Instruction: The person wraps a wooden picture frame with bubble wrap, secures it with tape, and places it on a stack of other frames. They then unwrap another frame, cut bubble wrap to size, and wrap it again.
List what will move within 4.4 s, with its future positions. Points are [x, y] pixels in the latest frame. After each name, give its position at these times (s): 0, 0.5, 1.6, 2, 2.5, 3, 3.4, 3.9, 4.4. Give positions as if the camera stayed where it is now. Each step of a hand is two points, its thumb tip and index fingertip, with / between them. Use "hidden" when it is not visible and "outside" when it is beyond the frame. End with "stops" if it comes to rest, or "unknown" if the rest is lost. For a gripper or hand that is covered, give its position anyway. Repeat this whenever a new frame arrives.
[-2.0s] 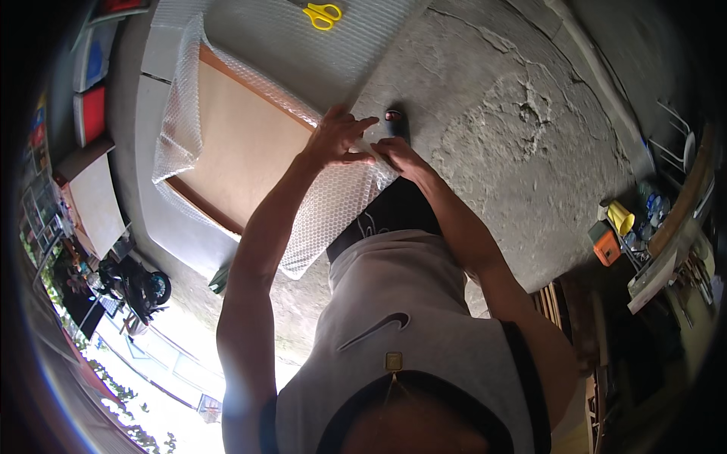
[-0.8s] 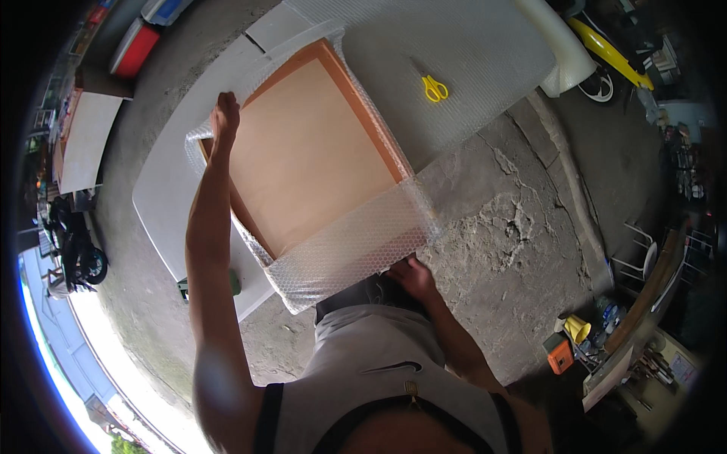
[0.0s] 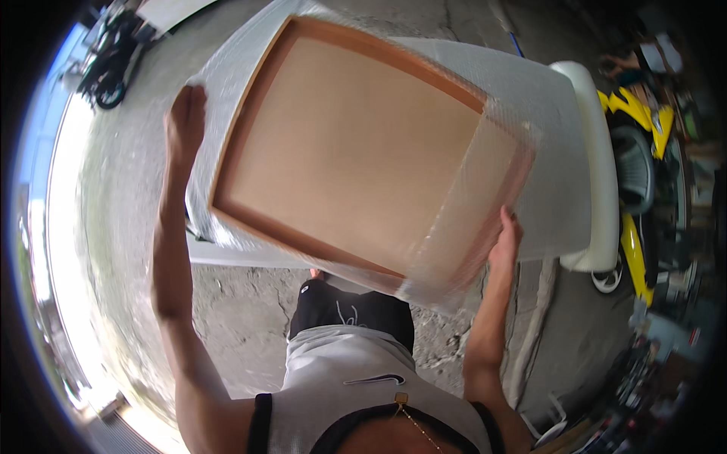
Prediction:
wooden picture frame in bubble wrap: [358, 159] [325, 211] [323, 207] [320, 211] [309, 218] [309, 221] [306, 223] [291, 233] [282, 207]
left hand: [204, 91]/[207, 103] [257, 324]/[264, 335] [260, 286]/[259, 287] [278, 299]/[268, 282] [275, 342]/[270, 343] [273, 332]/[265, 332] [283, 334]/[289, 336] [266, 345]/[270, 347] [243, 268]/[250, 272]
right hand: [495, 210]/[494, 207] [375, 83]/[377, 74] [278, 288]/[270, 280] [271, 283]/[266, 279] [267, 283]/[273, 279] [269, 278]/[273, 276] [270, 277]/[273, 275] [275, 277]/[274, 273] [269, 259]/[268, 256]

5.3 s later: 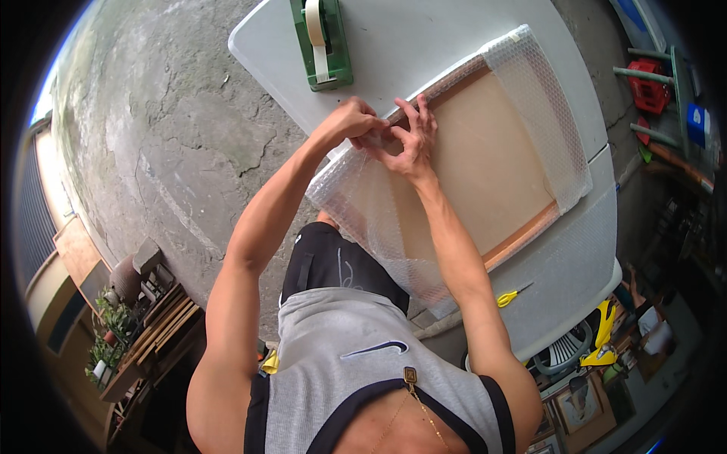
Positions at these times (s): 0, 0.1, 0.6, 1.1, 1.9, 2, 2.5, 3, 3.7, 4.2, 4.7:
wooden picture frame in bubble wrap: [463, 176] [464, 177] [462, 175] [463, 175] [459, 178] [461, 178] [461, 182] [447, 183] [446, 184] [454, 185] [452, 187]
left hand: [387, 121]/[375, 132] [387, 122]/[376, 133] [389, 132]/[377, 128] [380, 133]/[380, 128] [387, 118]/[380, 113] [390, 118]/[382, 111] [389, 113]/[381, 101] [388, 117]/[390, 115] [384, 117]/[381, 114] [387, 113]/[371, 92] [393, 126]/[380, 127]
right hand: [368, 148]/[388, 137] [368, 147]/[389, 135] [383, 139]/[391, 142] [386, 138]/[393, 142] [342, 70]/[352, 67] [331, 57]/[339, 66] [333, 94]/[338, 92] [393, 131]/[392, 126] [391, 124]/[393, 113] [369, 86]/[371, 64] [343, 56]/[338, 60]

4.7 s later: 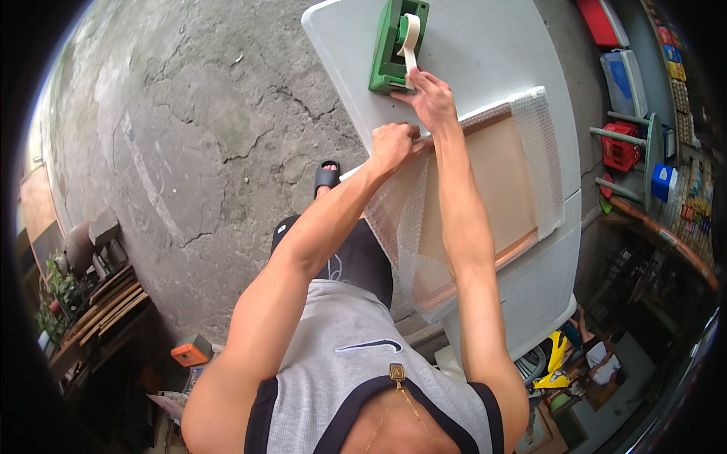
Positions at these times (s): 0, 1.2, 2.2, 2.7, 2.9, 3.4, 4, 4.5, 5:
wooden picture frame in bubble wrap: [466, 202] [462, 202] [472, 228] [469, 221] [473, 225] [472, 224] [471, 220] [475, 225] [484, 229]
left hand: [427, 142]/[413, 140] [374, 148]/[367, 149] [417, 232]/[430, 213] [409, 285]/[441, 276] [411, 280]/[437, 287] [419, 293]/[423, 291] [413, 283]/[427, 287] [412, 284]/[428, 289] [418, 281]/[429, 281]
right hand: [414, 71]/[405, 72] [382, 158]/[389, 121] [412, 304]/[407, 301] [425, 293]/[425, 293] [410, 287]/[410, 281] [369, 288]/[369, 287] [352, 292]/[356, 311] [363, 297]/[377, 311] [436, 317]/[443, 314]

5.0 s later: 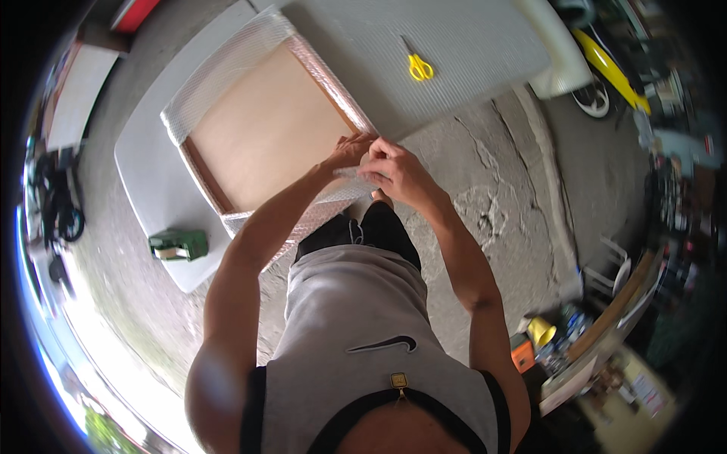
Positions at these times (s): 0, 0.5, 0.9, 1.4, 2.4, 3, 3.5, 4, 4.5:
wooden picture frame in bubble wrap: [270, 134] [272, 136] [273, 136] [277, 139] [290, 140] [297, 126] [288, 136] [278, 142] [276, 141]
left hand: [376, 164]/[381, 146] [355, 110]/[348, 118] [357, 113]/[351, 120] [361, 120]/[355, 122] [372, 105]/[357, 100] [376, 102]/[364, 98] [369, 105]/[357, 105] [363, 120]/[349, 120] [367, 127]/[354, 124]
right hand: [371, 175]/[365, 167] [359, 128]/[359, 121] [360, 123]/[364, 115] [364, 119]/[368, 113] [207, 190]/[210, 187] [200, 253]/[211, 251] [277, 96]/[277, 93] [371, 122]/[373, 124] [370, 115]/[369, 124]

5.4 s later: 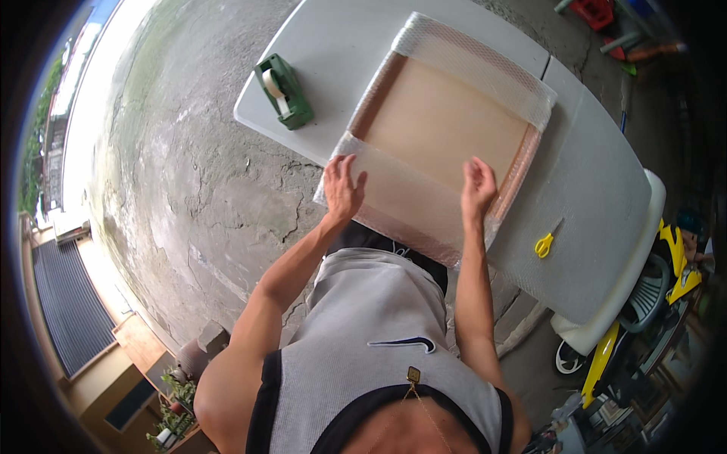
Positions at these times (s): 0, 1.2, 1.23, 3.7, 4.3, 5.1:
wooden picture frame in bubble wrap: [437, 142] [437, 142] [437, 142] [432, 144] [449, 160] [546, 377]
left hand: [365, 175]/[353, 157] [372, 182]/[371, 162] [385, 187]/[387, 167] [330, 118]/[322, 131] [348, 122]/[342, 134] [569, 312]/[564, 299]
right hand: [468, 165]/[472, 159] [486, 256]/[488, 253] [482, 256]/[483, 253] [469, 246]/[454, 256] [465, 249]/[466, 255] [486, 420]/[488, 402]

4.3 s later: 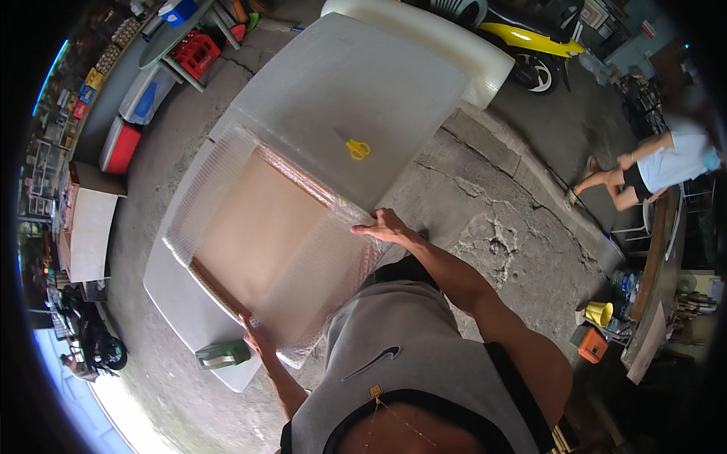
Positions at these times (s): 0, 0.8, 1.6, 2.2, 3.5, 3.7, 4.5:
wooden picture frame in bubble wrap: [273, 244] [525, 115] [635, 147] [648, 112] [633, 41] [633, 37] [616, 29]
left hand: [243, 316]/[258, 320] [427, 106]/[421, 112] [618, 99]/[617, 104] [642, 81]/[644, 80] [634, 40]/[636, 41] [630, 37]/[632, 37] [598, 16]/[596, 15]
right hand: [354, 232]/[371, 226] [583, 185]/[564, 182] [636, 216]/[632, 216] [651, 159]/[646, 157] [643, 62]/[646, 63] [641, 52]/[643, 53] [621, 32]/[622, 34]

